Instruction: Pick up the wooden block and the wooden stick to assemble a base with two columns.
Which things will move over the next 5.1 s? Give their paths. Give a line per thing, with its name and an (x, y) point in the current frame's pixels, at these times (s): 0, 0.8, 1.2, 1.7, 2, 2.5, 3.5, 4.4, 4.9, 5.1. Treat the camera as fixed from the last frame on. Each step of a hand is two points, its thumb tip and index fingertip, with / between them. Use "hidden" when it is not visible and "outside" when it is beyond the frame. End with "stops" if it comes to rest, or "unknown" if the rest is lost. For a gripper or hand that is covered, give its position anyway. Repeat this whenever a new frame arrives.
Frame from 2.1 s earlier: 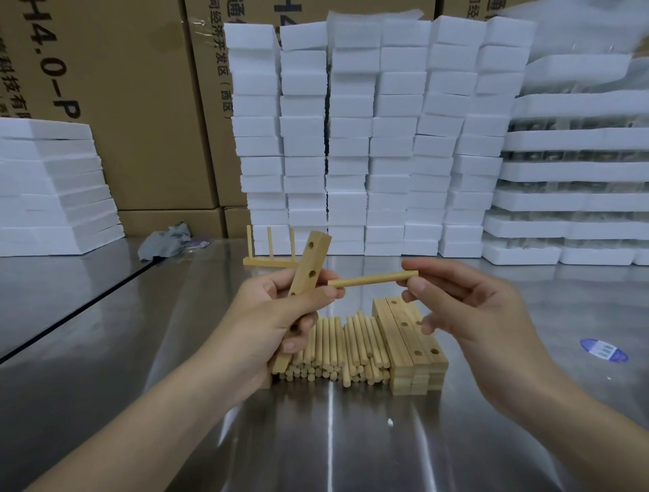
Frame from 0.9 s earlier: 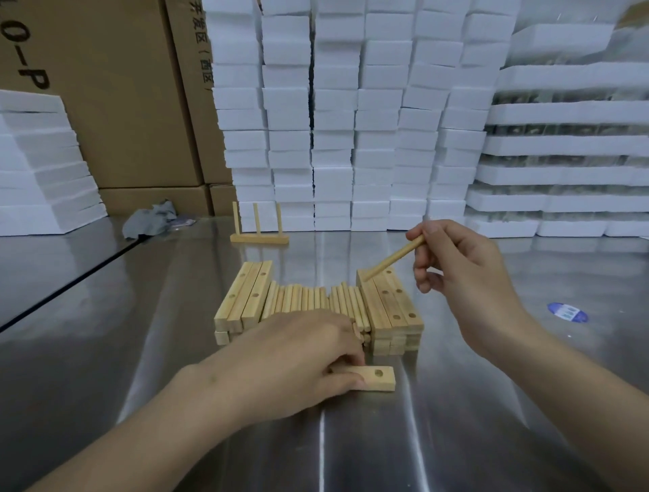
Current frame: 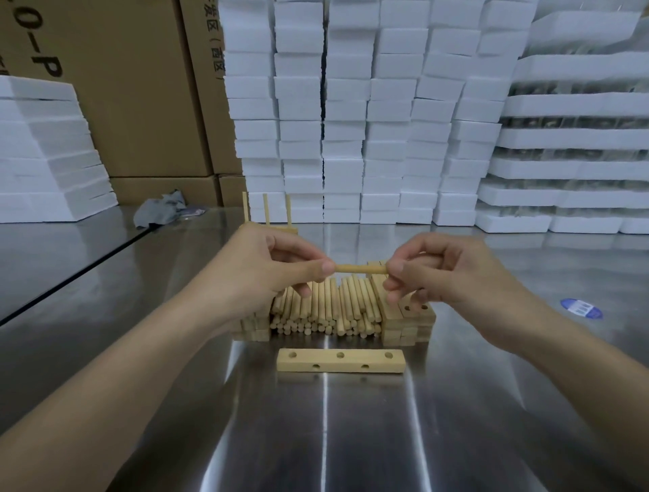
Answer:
wooden base block with holes: (341, 361) (341, 361) (341, 361) (341, 361) (341, 361) (356, 357) (356, 357) (363, 344) (328, 296) (339, 306)
round wooden stick: (361, 269) (378, 309) (379, 305) (386, 291) (412, 294) (397, 317) (398, 317) (397, 292) (404, 249) (403, 259)
left hand: (335, 263)/(332, 263) (355, 267)/(356, 250) (353, 266)/(356, 247) (352, 269)/(356, 254) (365, 339)/(369, 323) (365, 355)/(373, 344) (373, 354)/(374, 341) (385, 342)/(369, 341) (339, 226)/(360, 278) (350, 229)/(359, 295)
right hand: (392, 269)/(393, 272) (366, 297)/(368, 310) (372, 294)/(363, 305) (382, 281)/(363, 295) (397, 296)/(402, 291) (382, 310)/(397, 318) (381, 318)/(404, 321) (384, 287)/(406, 296) (395, 253)/(395, 250) (382, 254)/(380, 268)

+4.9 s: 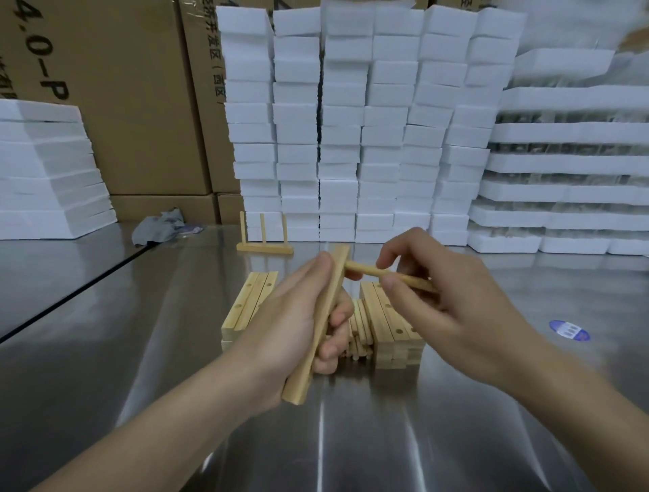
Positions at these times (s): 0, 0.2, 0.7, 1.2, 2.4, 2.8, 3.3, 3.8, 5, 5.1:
wooden base block with holes: (318, 323) (328, 334) (326, 340) (321, 339) (328, 341) (328, 338) (316, 297) (287, 327) (295, 330) (299, 329)
round wooden stick: (391, 277) (391, 287) (380, 294) (380, 284) (388, 294) (391, 288) (383, 288) (355, 315) (356, 329) (357, 326)
left hand: (330, 254)/(350, 304) (340, 258)/(349, 321) (339, 269)/(349, 311) (339, 259)/(350, 310) (334, 273)/(346, 315) (333, 269)/(347, 313) (316, 251)/(325, 324) (314, 271)/(312, 327) (324, 267)/(322, 310) (325, 265)/(327, 312)
right hand: (383, 281)/(383, 278) (370, 282)/(369, 294) (359, 281)/(369, 320) (364, 272)/(379, 311) (352, 278)/(374, 321) (353, 273)/(376, 318) (352, 308)/(361, 310) (340, 333)/(341, 334) (329, 330)/(312, 339) (329, 325)/(315, 335)

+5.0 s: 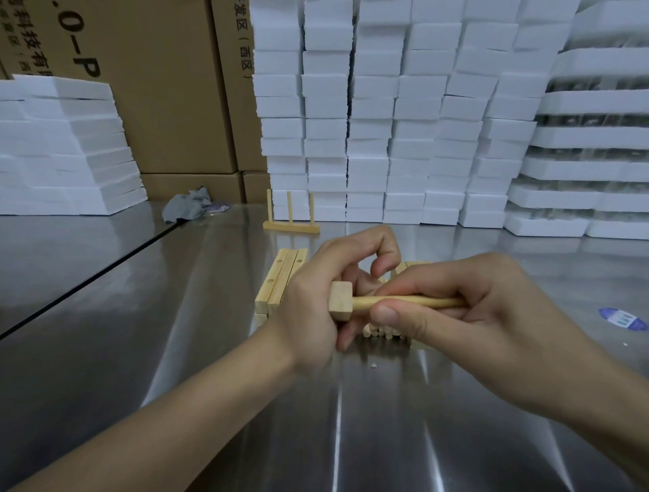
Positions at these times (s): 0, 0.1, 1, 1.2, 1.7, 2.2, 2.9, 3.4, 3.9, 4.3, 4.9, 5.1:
wooden base block with holes: (341, 301) (345, 300) (351, 361) (353, 366) (358, 360) stops
round wooden stick: (410, 301) (411, 298) (294, 322) (304, 327) (310, 323) (310, 313) (309, 320) (309, 320) (309, 320) (309, 320) (309, 320) (312, 312)
round wooden stick: hidden hidden hidden hidden hidden (321, 294) (355, 227) (388, 237) (385, 293) (368, 321) (361, 323) (360, 322)
spare wooden block with holes: (294, 285) (294, 285) (294, 285) (294, 285) (298, 278) (303, 272) (300, 284) (300, 284) hidden hidden hidden hidden
left hand: (369, 238)/(364, 284) (369, 236)/(371, 285) (241, 192)/(252, 203) (324, 266)/(324, 266) (335, 329)/(333, 286) (332, 310)/(332, 289) (317, 207)/(325, 197) (337, 224)/(350, 211) (353, 305)/(355, 283) (332, 339)/(328, 317) (331, 335)/(324, 321) (354, 307)/(347, 297)
right hand: (379, 302)/(359, 311) (380, 296)/(363, 307) (369, 376)/(377, 353) (370, 383)/(375, 358) (377, 368)/(394, 350) (374, 365)/(394, 345) (386, 281)/(393, 246) (410, 258)/(399, 247) (394, 270)/(386, 280) (366, 300)/(372, 322) (354, 308)/(361, 318) (354, 312)/(357, 317)

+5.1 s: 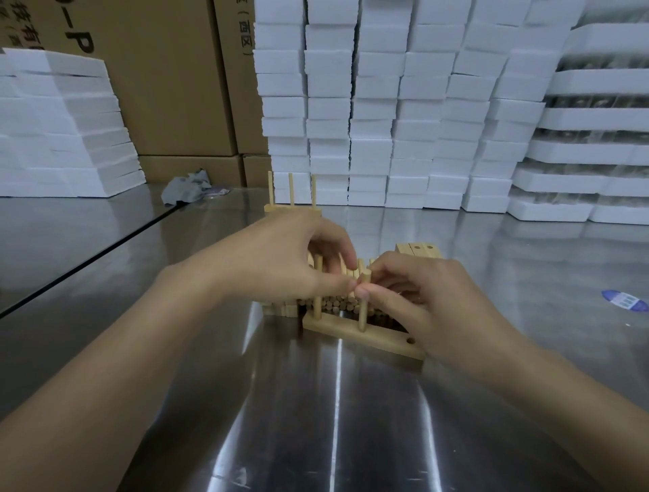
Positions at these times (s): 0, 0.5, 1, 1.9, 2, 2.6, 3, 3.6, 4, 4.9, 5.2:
round wooden stick: (317, 288) (312, 302) stops
left hand: (359, 284)/(352, 275) (374, 272)/(372, 270) (376, 278)/(367, 278) (385, 268)/(393, 271) (387, 268)/(397, 266) (369, 289)/(368, 279) (366, 285)/(363, 278) (311, 261)/(313, 250) (316, 253)/(318, 251) (324, 293)/(323, 267) (315, 303)/(328, 279)
right hand: (359, 289)/(362, 294) (360, 298)/(356, 299) (361, 301)/(361, 308) (353, 305)/(355, 314) (355, 303)/(353, 310) (350, 303)/(354, 314) (384, 301)/(377, 297) (404, 290)/(390, 292) (390, 288)/(373, 284) (391, 291)/(379, 291) (393, 290)/(380, 290)

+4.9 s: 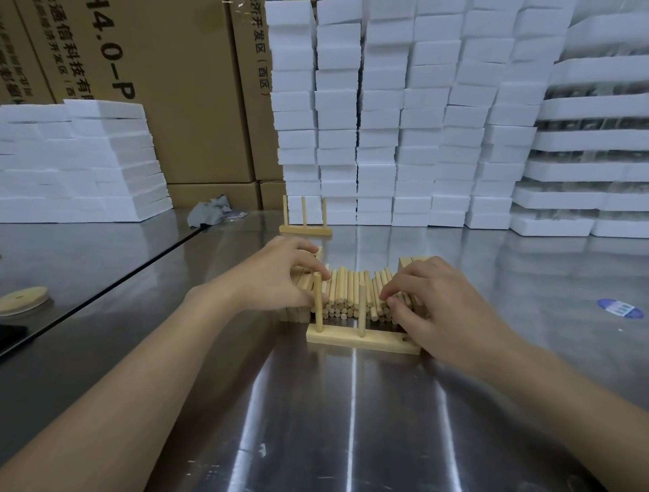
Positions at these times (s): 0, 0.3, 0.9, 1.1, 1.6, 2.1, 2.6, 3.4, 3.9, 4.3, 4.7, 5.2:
round wooden stick: (318, 302) (318, 302) (318, 302) (318, 302) (318, 302) (318, 302) (318, 302) (318, 302) (320, 321) (319, 321) hidden hidden
round wooden stick: hidden hidden (332, 266) (343, 242) (380, 233) (381, 246) (379, 243) (397, 299) (406, 303) (408, 302) (404, 307) (410, 304)
spare wooden block with holes: (310, 276) (315, 276) (324, 276) stops
left hand: (332, 300)/(332, 279) (324, 310)/(336, 289) (335, 255)/(337, 251) (328, 229)/(330, 220) (340, 226)/(348, 216) (345, 245)/(347, 231) (345, 244)/(346, 217) (369, 268)/(382, 262) (370, 270)/(389, 274) (369, 268)/(388, 274) (378, 270)/(405, 264) (386, 291)/(409, 279)
right hand: (391, 297)/(381, 298) (392, 296)/(382, 297) (393, 292)/(384, 294) (395, 283)/(384, 277) (411, 248)/(411, 236) (401, 259)/(412, 254) (406, 262)/(413, 254) (386, 295)/(391, 296) (398, 299)/(404, 302) (398, 300)/(404, 302) (397, 309)/(416, 311) (403, 307)/(414, 307)

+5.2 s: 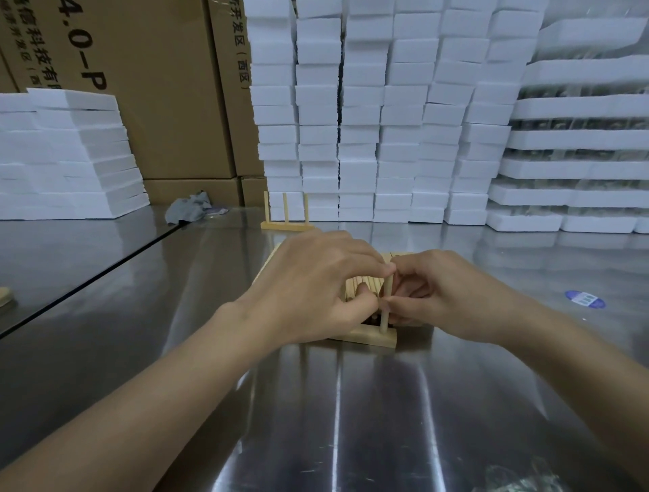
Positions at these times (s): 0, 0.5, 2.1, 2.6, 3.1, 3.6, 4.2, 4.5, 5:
wooden base block with holes: (347, 334) (347, 337) (349, 365) (363, 360) (343, 357) (355, 354) (364, 350) stops
round wooden stick: hidden hidden hidden hidden (298, 330) (312, 319) hidden hidden hidden
round wooden stick: hidden hidden (351, 337) (349, 328) (346, 319) (359, 313) (363, 314) stops
left hand: (364, 286)/(386, 273) (362, 289)/(376, 282) (464, 280)/(449, 321) (449, 287)/(441, 327) (443, 211)/(433, 261) (318, 248)/(340, 254) (317, 247)/(328, 288) (351, 266)/(341, 305) (333, 292)/(329, 295)

